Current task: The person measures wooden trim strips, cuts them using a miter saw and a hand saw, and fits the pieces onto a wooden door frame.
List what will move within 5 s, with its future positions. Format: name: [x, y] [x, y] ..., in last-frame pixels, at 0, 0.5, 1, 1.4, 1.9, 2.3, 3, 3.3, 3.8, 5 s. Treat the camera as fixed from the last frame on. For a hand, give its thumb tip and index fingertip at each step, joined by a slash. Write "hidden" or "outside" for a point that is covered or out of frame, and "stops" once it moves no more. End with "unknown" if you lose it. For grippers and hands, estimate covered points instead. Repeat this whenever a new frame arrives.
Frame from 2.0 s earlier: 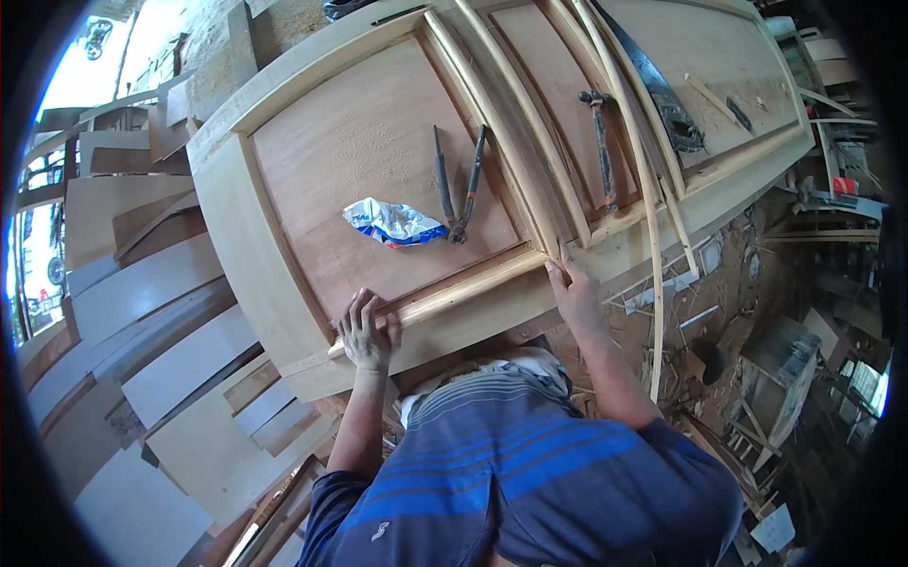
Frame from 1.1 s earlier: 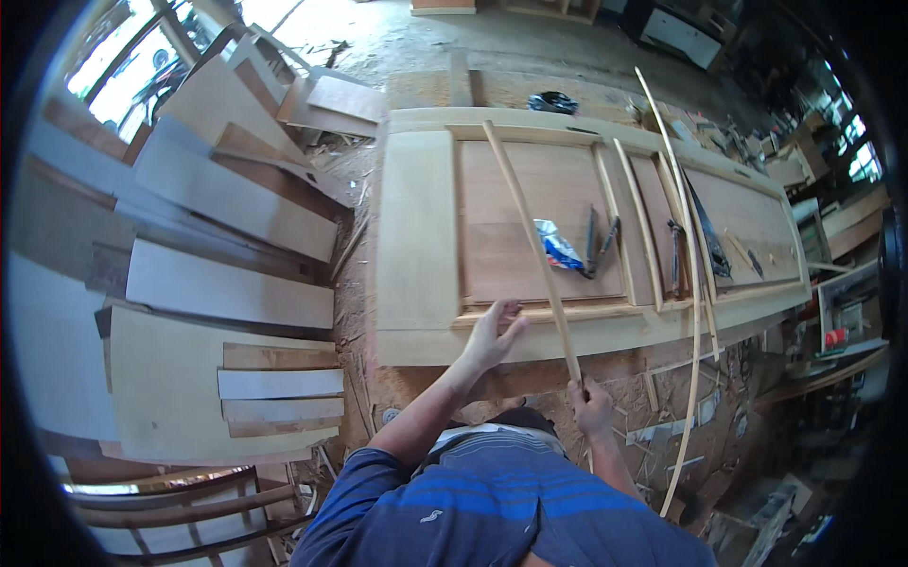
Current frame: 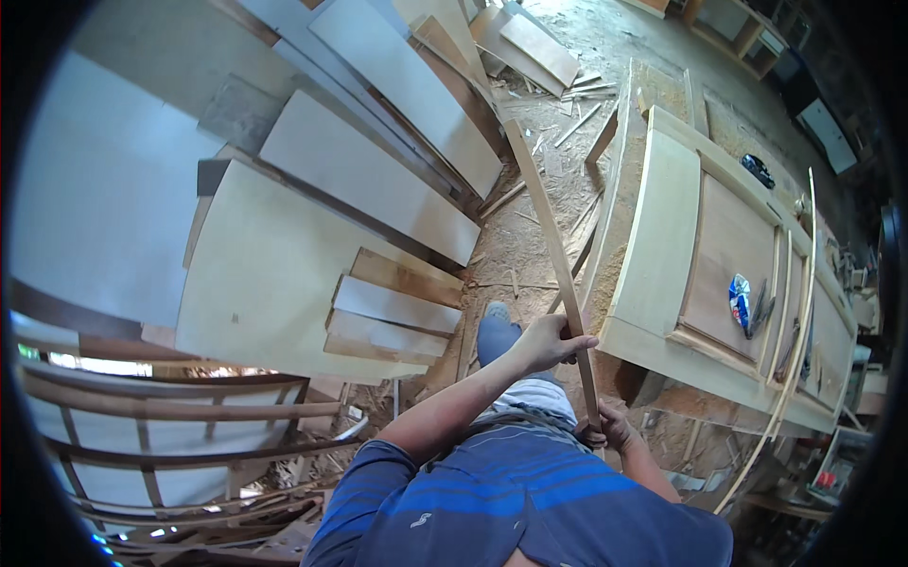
long wooden trim strip: [567, 295] [587, 226] [609, 161] [620, 94] [645, 54] [658, 33] [675, 25] [702, 36] [740, 72] [823, 98]
dark pencil: [773, 211] [773, 211] [773, 211] [773, 211] [773, 211] [773, 211] [773, 211] [773, 211] [768, 244] [825, 113]
left hand: [595, 340]/[579, 343] [611, 244]/[593, 253] [616, 165]/[610, 178] [619, 91]/[626, 100] [644, 58]/[645, 72] [665, 26]/[662, 34] [706, 15]/[701, 18] [734, 25]/[730, 28] [758, 62]/[755, 64] [826, 88]/[825, 94]
right hand: [600, 400]/[571, 432] [598, 345]/[569, 381] [604, 253]/[577, 277] [603, 135]/[595, 158] [639, 54]/[632, 72] [647, 36]/[642, 46] [707, 112]/[706, 114] [745, 207]/[750, 217] [751, 254]/[750, 263] [820, 116]/[820, 119]

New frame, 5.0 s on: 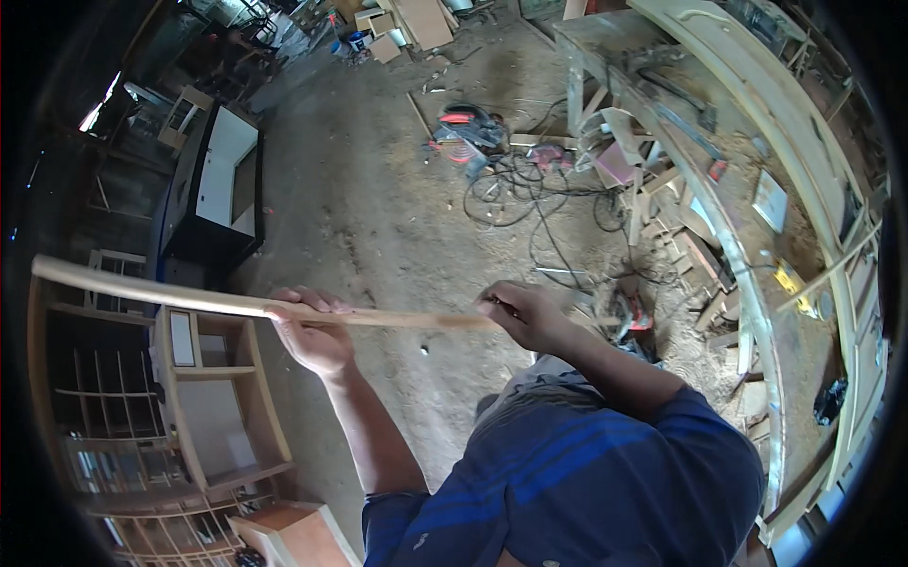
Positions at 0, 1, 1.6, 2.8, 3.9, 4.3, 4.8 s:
long wooden trim strip: [348, 316] [350, 117] [338, 81] [378, 88] [426, 115] stops
dark pencil: [505, 306] [361, 75] [352, 56] [382, 93] [426, 151] [428, 151] [422, 146]
left hand: [266, 313]/[294, 298] [338, 132]/[332, 143] [331, 92]/[328, 93] [306, 110]/[306, 119] [439, 127]/[438, 127] [445, 128]/[442, 128] [449, 127]/[449, 129]
right hand: [483, 303]/[485, 295] [372, 88]/[378, 94] [371, 59]/[364, 70] [388, 97]/[385, 100] [432, 155]/[429, 161] [430, 154]/[427, 161] [438, 150]/[442, 152]

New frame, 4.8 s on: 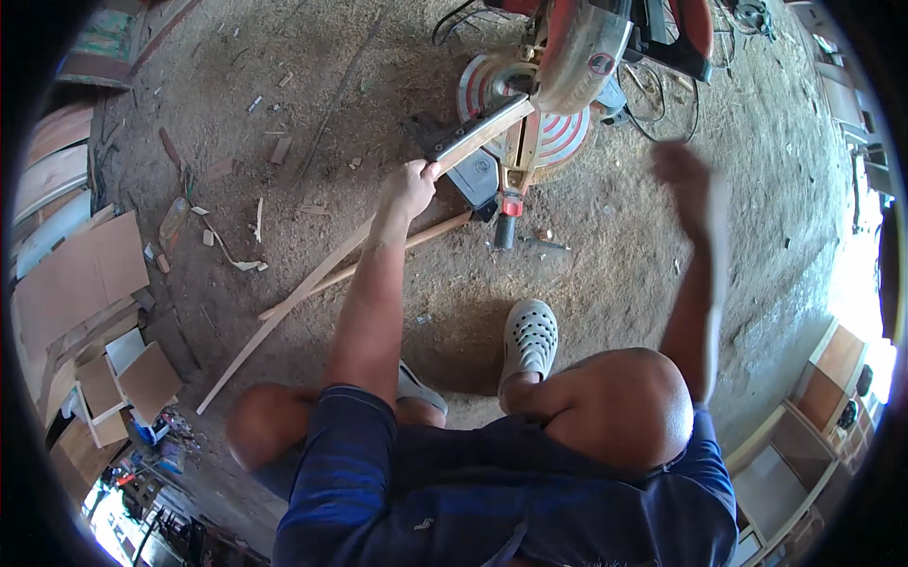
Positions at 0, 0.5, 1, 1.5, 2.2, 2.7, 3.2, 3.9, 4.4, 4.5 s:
red and black miter saw: [560, 78] [584, 75] [577, 100] [572, 103] [570, 114] [570, 117] [569, 118] [570, 122] stops
left hand: [434, 165]/[428, 174] [447, 165]/[443, 166] [455, 159]/[454, 163] stops
right hand: [663, 159]/[659, 150] outside [722, 72]/[683, 81] [719, 83]/[677, 103] [713, 118]/[667, 133] [709, 129]/[664, 136] [707, 136]/[661, 145] [703, 145]/[656, 155] [694, 158]/[650, 159] [692, 165]/[647, 163]

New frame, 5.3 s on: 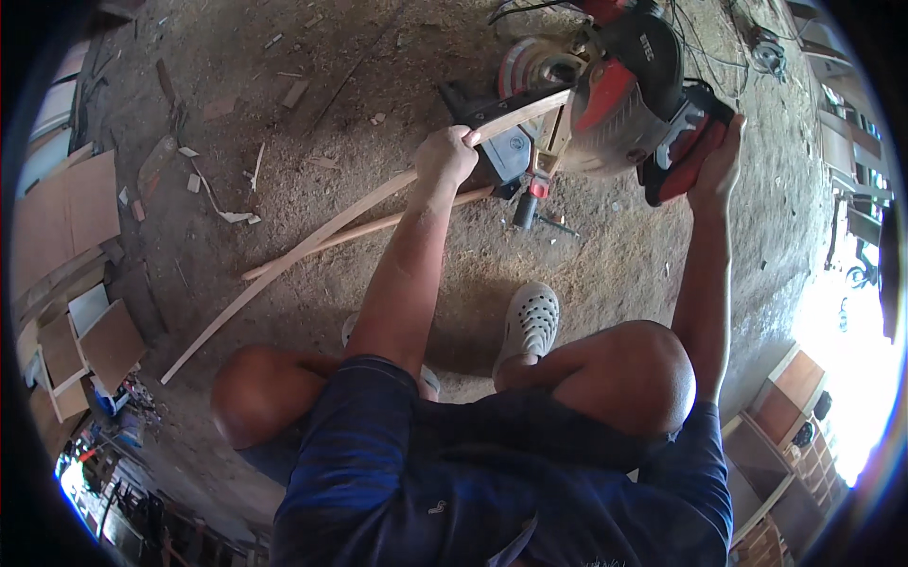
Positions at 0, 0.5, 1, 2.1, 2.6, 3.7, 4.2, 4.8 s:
long wooden trim strip: [365, 204] [375, 218] [392, 264] [390, 311] [392, 304] [397, 290] [393, 285] [411, 284]
short wooden trim strip: [367, 228] [367, 228] [367, 228] [366, 220] [423, 232] [487, 243] [483, 241] [485, 250]
red and black miter saw: [599, 99] [614, 89] [593, 58] [605, 67] stops
left hand: [473, 131]/[467, 139] [453, 166]/[444, 188] [430, 234]/[410, 269] [388, 209]/[383, 210] [427, 246]/[424, 235] [524, 240]/[521, 222] [536, 240]/[545, 215] [529, 236]/[532, 217]
right hand: [744, 117]/[694, 116] [736, 37]/[728, 40] [739, 25]/[722, 23] [551, 251]/[551, 252] [553, 242]/[553, 235] [618, 228]/[616, 214] [560, 240]/[563, 235] [558, 235]/[561, 214]

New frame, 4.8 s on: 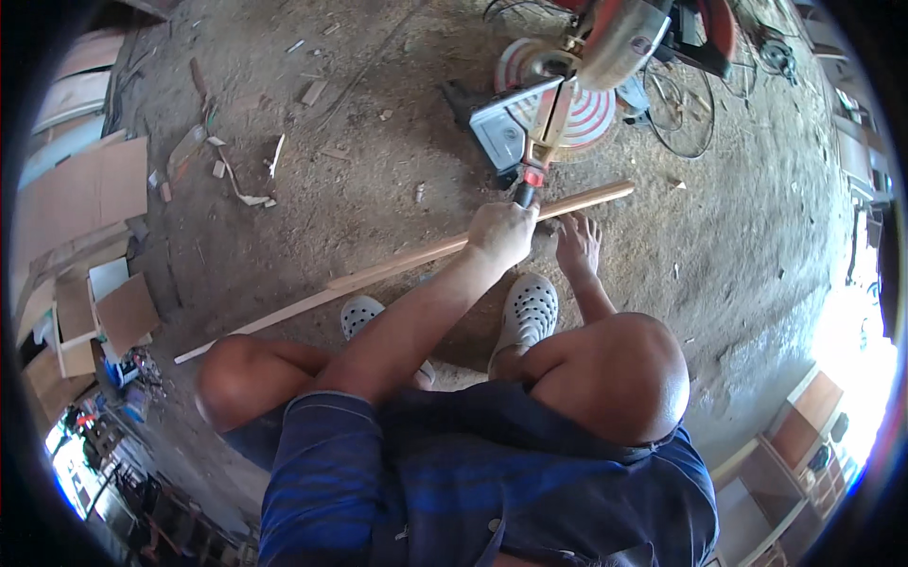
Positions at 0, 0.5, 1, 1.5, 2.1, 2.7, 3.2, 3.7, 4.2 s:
long wooden trim strip: [409, 266] [399, 271] [405, 271] [444, 275] [421, 266] hidden hidden hidden hidden
short wooden trim strip: [482, 238] [475, 240] [480, 239] [498, 217] [844, 236] hidden hidden hidden hidden
dark pencil: [556, 227] [566, 222] [632, 202] [674, 210] hidden hidden hidden hidden hidden
left hand: [525, 225]/[530, 207] [526, 227]/[517, 217] [531, 229]/[519, 217] [542, 210]/[527, 223] [574, 225]/[522, 261] unknown
right hand: [561, 232]/[565, 212] [568, 228]/[567, 215] [618, 197]/[612, 207] [666, 210]/[652, 200] [839, 257]/[835, 257] unknown

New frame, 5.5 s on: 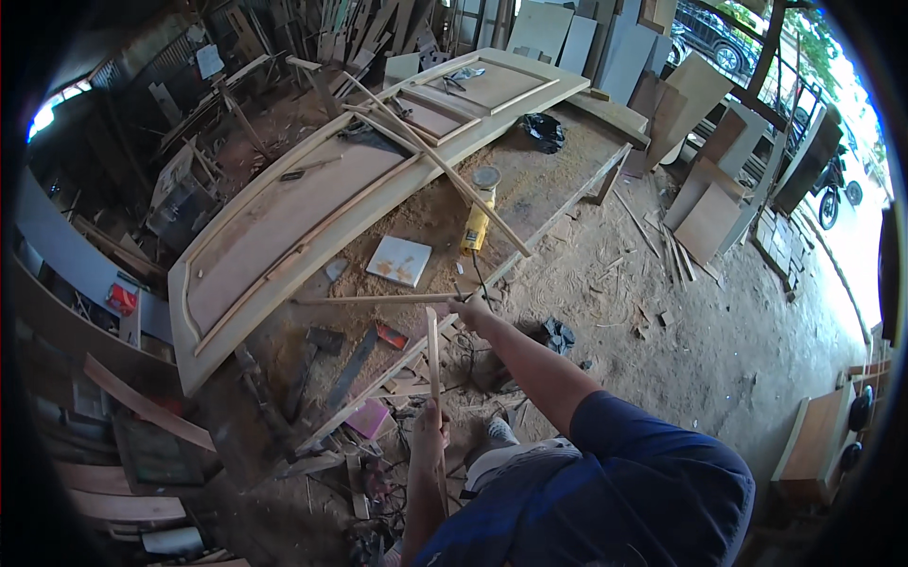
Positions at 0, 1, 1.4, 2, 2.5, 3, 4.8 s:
long wooden trim strip: [438, 432] [676, 298] [708, 267] [690, 175] [681, 138] [657, 97] [553, 36]
dark pencil: [472, 296] [723, 225] [733, 208] [698, 155] [688, 100] [650, 65] [530, 27]
left hand: [426, 401]/[447, 420] [650, 278]/[653, 312] [694, 252]/[692, 280] [691, 163]/[694, 183] [678, 151]/[677, 161] [662, 119]/[664, 129] unknown
right hand: [446, 301]/[455, 309] [706, 226]/[699, 212] [724, 199]/[720, 203] [695, 148]/[693, 161] [682, 95]/[680, 104] [646, 64]/[645, 71] [533, 27]/[533, 32]

